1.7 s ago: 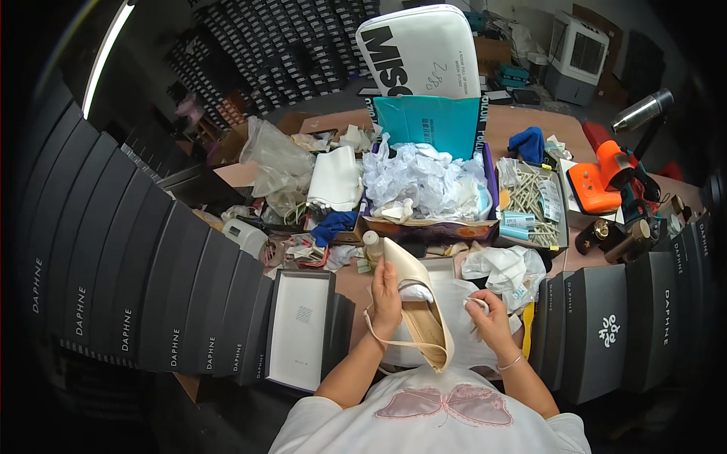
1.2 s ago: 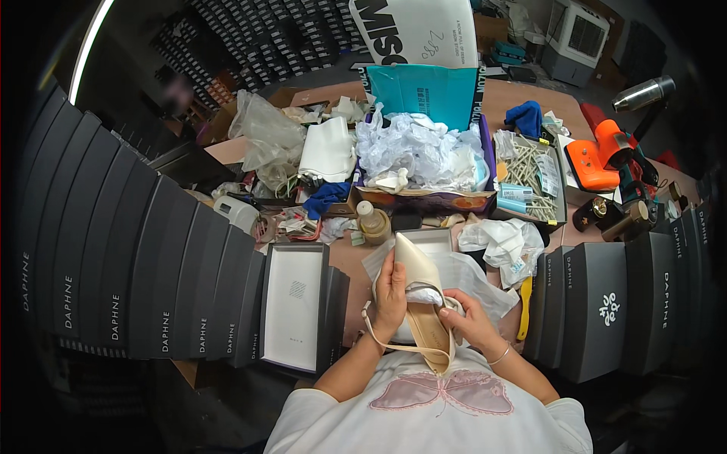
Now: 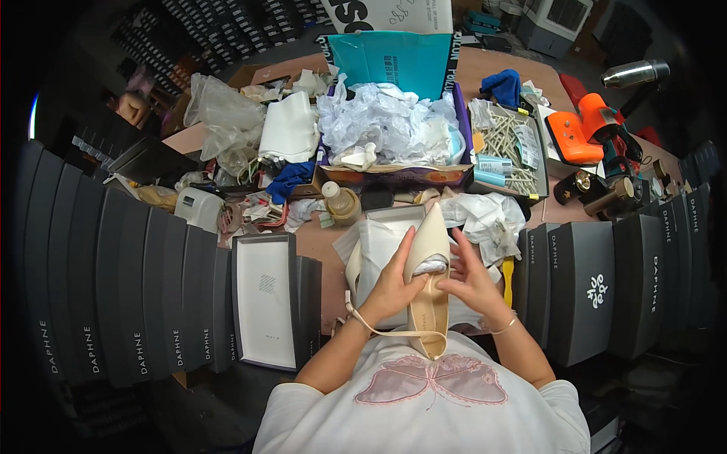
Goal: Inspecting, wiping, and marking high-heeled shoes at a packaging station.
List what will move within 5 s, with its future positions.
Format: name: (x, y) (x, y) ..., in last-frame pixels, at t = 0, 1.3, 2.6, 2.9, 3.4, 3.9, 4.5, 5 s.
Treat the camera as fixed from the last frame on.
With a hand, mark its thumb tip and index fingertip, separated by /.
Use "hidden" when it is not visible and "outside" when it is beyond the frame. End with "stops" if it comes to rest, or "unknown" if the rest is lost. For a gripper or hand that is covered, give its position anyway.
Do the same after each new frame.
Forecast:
cream high-heeled shoe: (429, 281) (478, 281) (441, 276) (456, 282) (447, 276) (433, 274) (419, 286) (421, 287)
cream high-heeled shoe: (353, 268) (353, 268) (353, 268) (353, 268) (353, 268) (352, 264) (345, 290) (366, 303)
left hand: (426, 278)/(413, 229) (424, 298)/(427, 279) (452, 301)/(421, 247) (474, 310)/(440, 247) (468, 299)/(427, 244) (355, 274)/(337, 255) (337, 282)/(343, 270) (373, 294)/(395, 318)
right hand: (442, 271)/(458, 228) (489, 264)/(438, 249) (433, 283)/(428, 266) (454, 278)/(439, 263) (465, 277)/(439, 260) (438, 298)/(419, 285) (412, 284)/(410, 278) (413, 282)/(410, 277)

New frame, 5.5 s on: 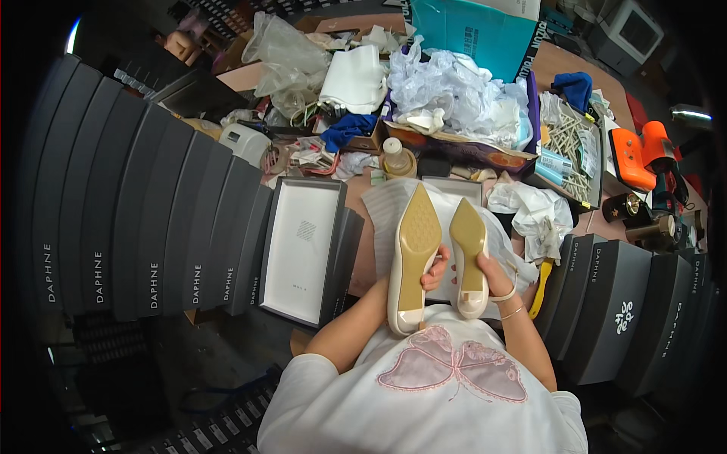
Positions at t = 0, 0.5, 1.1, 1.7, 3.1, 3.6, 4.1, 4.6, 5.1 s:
cream high-heeled shoe: (469, 257) (479, 254) (508, 256) (464, 239) (408, 302) (397, 296) (413, 316) (431, 319) (435, 314)
cream high-heeled shoe: (413, 259) (416, 249) (435, 261) hidden (441, 226) stops
white paint marker: hidden hidden hidden hidden hidden (334, 86) (464, 227) (494, 243) (595, 201)
small white marker cap: hidden hidden hidden hidden hidden hidden (433, 244) (468, 267) (468, 260)
crumpled tissue wad: hidden hidden hidden (471, 232) (418, 291) (402, 287) (424, 309) (439, 315) (443, 308)
left hand: (421, 245)/(446, 258) (423, 234)/(456, 243) (440, 242)/(449, 245) (459, 239)/(450, 211) (439, 255)/(453, 251) (412, 246)/(430, 247) (417, 232)/(437, 237) (465, 246)/(462, 277) (462, 243)/(458, 269)
right hand: (481, 253)/(460, 249) (506, 252)/(467, 246) (535, 250)/(497, 246) (460, 289)/(488, 236) (358, 119)/(359, 105) (353, 71)/(354, 69) (499, 206)/(494, 202) (512, 227)/(496, 232) (605, 193)/(601, 197)

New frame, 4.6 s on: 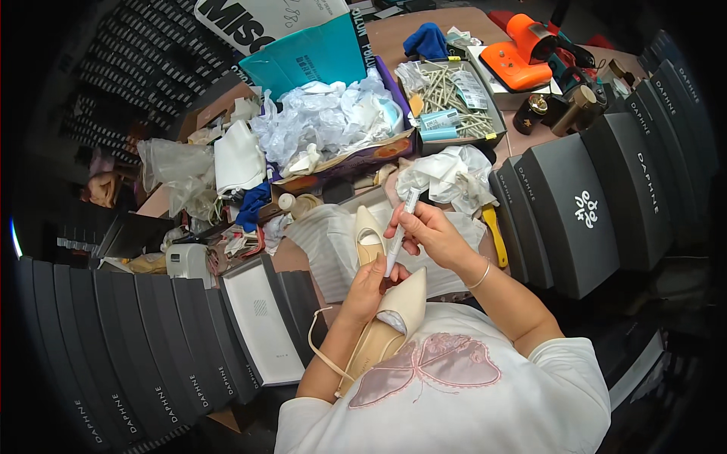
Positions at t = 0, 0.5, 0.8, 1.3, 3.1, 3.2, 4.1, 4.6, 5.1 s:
white paint marker: (400, 233) (463, 136) (477, 262) (450, 296) (449, 293) (450, 292) (452, 296) (455, 299) (455, 281)
small white marker cap: (389, 267) (391, 259) (376, 264) (367, 266) (373, 269) (374, 268) (374, 273) (381, 274) (381, 268)
left hand: (378, 251)/(395, 276) (377, 249)/(389, 272) (362, 253)/(377, 276) (355, 255)/(371, 278) (361, 258)/(376, 280) (361, 257)/(377, 280) (364, 261)/(379, 285) (368, 263)/(386, 285) (369, 259)/(385, 278)
right hand: (402, 212)/(394, 223) (467, 121)/(468, 128) (484, 231)/(460, 243) (432, 302)/(434, 288) (431, 299)/(434, 288) (431, 299)/(434, 288) (433, 301)/(436, 290) (437, 306)/(440, 296) (437, 285)/(442, 272)

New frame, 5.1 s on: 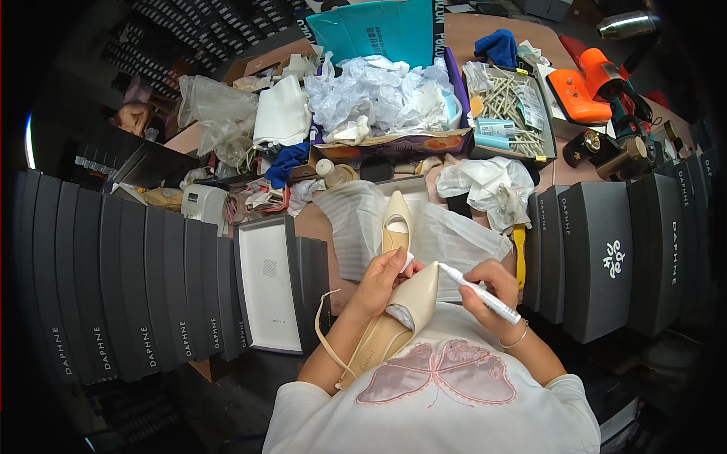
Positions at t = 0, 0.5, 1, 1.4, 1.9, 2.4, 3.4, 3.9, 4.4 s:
cream high-heeled shoe: (396, 320) (400, 316) (400, 317) (400, 319) (398, 320) (400, 320) (391, 321) (383, 320) (376, 312)
white paint marker: (479, 293) (485, 229) (464, 232) (489, 288) (481, 297) (492, 260) (423, 227) (269, 133) hidden
small white marker cap: (408, 260) (408, 250) (410, 256) (408, 257) (407, 258) (413, 257) (395, 248) hidden hidden
crumpled tissue wad: (400, 314) (403, 308) (405, 311) (404, 311) (403, 312) (405, 312) (397, 308) (387, 308) (377, 309)
left hand: (399, 247)/(409, 271) (414, 251)/(419, 247) (416, 259)/(421, 249) (415, 256)/(419, 252) (415, 259)/(420, 254) (416, 259)/(423, 248) (390, 251)/(401, 239) (381, 269)/(393, 257) (377, 274)/(387, 261)
right hand: (460, 292)/(469, 280) (475, 231)/(472, 226) (457, 236)/(454, 232) (467, 288)/(471, 276) (460, 301)/(465, 292) (473, 264)/(477, 255) (400, 240)/(404, 233) (266, 139)/(271, 130) (384, 118)/(388, 113)

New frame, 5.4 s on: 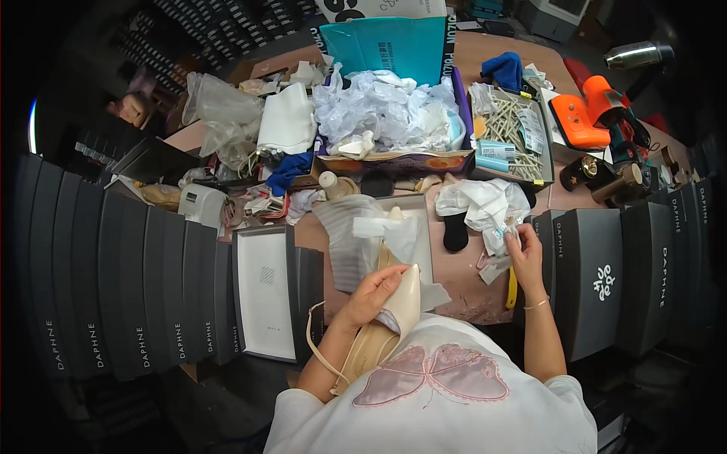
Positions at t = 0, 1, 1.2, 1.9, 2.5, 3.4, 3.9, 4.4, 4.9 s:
cream high-heeled shoe: (383, 328) (391, 339) (399, 338) (374, 334) (357, 324) (363, 324) (381, 326) (391, 338) (388, 338)
small white wiping cloth: (511, 237) (438, 291) (441, 288) (413, 215) (334, 179) (336, 175) (408, 295) (427, 286) (470, 258)
crumpled tissue wad: (387, 321) (397, 332) (403, 331) (379, 324) (359, 313) (366, 313) (387, 317) (395, 329) (392, 330)
left hand: (398, 275)/(412, 271) (415, 284)/(432, 285) (423, 285)/(439, 288) (381, 276)/(399, 272) (348, 268)/(369, 263) (353, 266)/(375, 263) (386, 268)/(407, 267) (401, 279)/(421, 279) (397, 279)/(421, 281)
right hand: (505, 237)/(508, 237) (444, 312)/(432, 297) (453, 306)/(443, 291) (402, 212)/(397, 208) (338, 190)/(328, 177) (338, 185)/(330, 173) (421, 300)/(409, 288) (428, 302)/(425, 291) (464, 258)/(463, 251)

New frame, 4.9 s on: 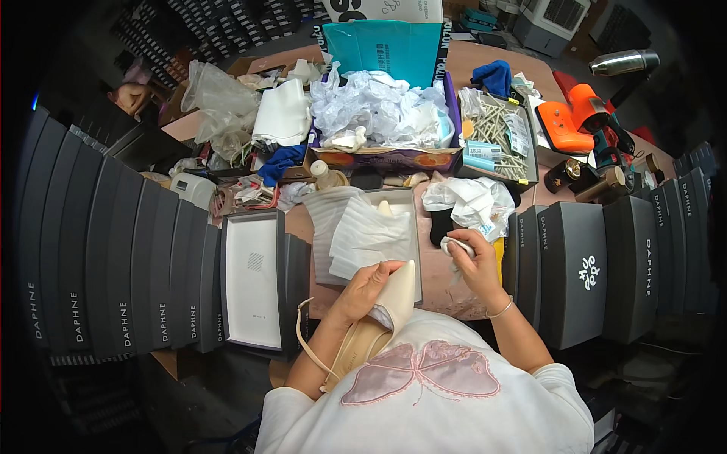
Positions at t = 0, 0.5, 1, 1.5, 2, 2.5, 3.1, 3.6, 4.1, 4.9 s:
cream high-heeled shoe: (376, 323) (379, 322) (354, 285) (379, 277) (386, 276) (395, 275) (386, 251) (390, 254) (389, 256) (405, 245)
small white wiping cloth: (457, 246) (421, 262) hidden hidden hidden hidden hidden hidden hidden hidden
crumpled tissue wad: (381, 316) (384, 313) (382, 294) (379, 275) (377, 257) (387, 250) (425, 169) hidden hidden hidden
white toe insert: hidden hidden hidden hidden hidden hidden (375, 227) (385, 201) (393, 174) (407, 124)
left hand: (386, 263)/(408, 268) (399, 266)/(413, 267) (367, 264)/(348, 212) (389, 257)/(356, 199) (356, 262)/(381, 255) (375, 264)/(374, 252) (360, 244)/(380, 238) (364, 246)/(378, 241) (365, 249)/(381, 243) (377, 238)/(368, 208)
right hand: (450, 247)/(450, 240) (424, 265)/(424, 257) (423, 263)/(427, 228) (396, 297)/(398, 254) (388, 271)/(385, 247) (393, 262)/(394, 247) (419, 188)/(425, 174) (389, 228)/(391, 223) (385, 238)/(384, 231) (416, 275)/(418, 235)

